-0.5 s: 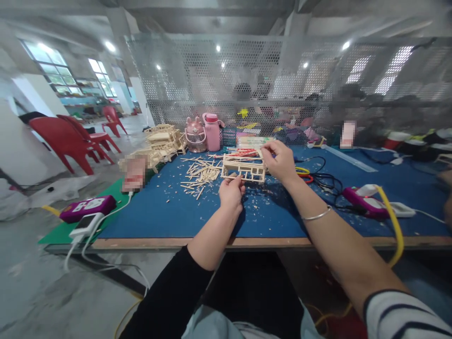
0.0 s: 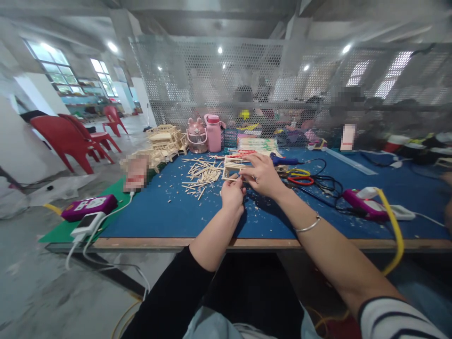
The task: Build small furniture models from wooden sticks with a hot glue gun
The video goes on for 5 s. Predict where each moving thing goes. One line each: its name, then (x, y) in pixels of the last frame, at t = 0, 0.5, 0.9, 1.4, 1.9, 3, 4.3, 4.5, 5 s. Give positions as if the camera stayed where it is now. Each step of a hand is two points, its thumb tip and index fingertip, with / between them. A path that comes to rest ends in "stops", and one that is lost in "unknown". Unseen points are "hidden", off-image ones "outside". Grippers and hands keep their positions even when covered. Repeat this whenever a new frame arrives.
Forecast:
wooden stick furniture model: (242, 169) (242, 170) (245, 174) (247, 168) (251, 171) (247, 168) (242, 167) stops
blue hot glue gun: (282, 161) (282, 161) (282, 161) (282, 161) (282, 161) (275, 159) (271, 171) stops
left hand: (243, 177)/(239, 175) (236, 176)/(236, 176) (236, 178)/(237, 180) (243, 182)/(241, 178) (250, 170)/(255, 176) (235, 174)/(232, 158) (231, 160)/(222, 166) stops
right hand: (245, 176)/(240, 175) (249, 172)/(248, 173) (263, 164)/(263, 164) (264, 164)/(263, 164) (262, 166)/(261, 166) (280, 164)/(278, 161) (272, 177)/(268, 177) stops

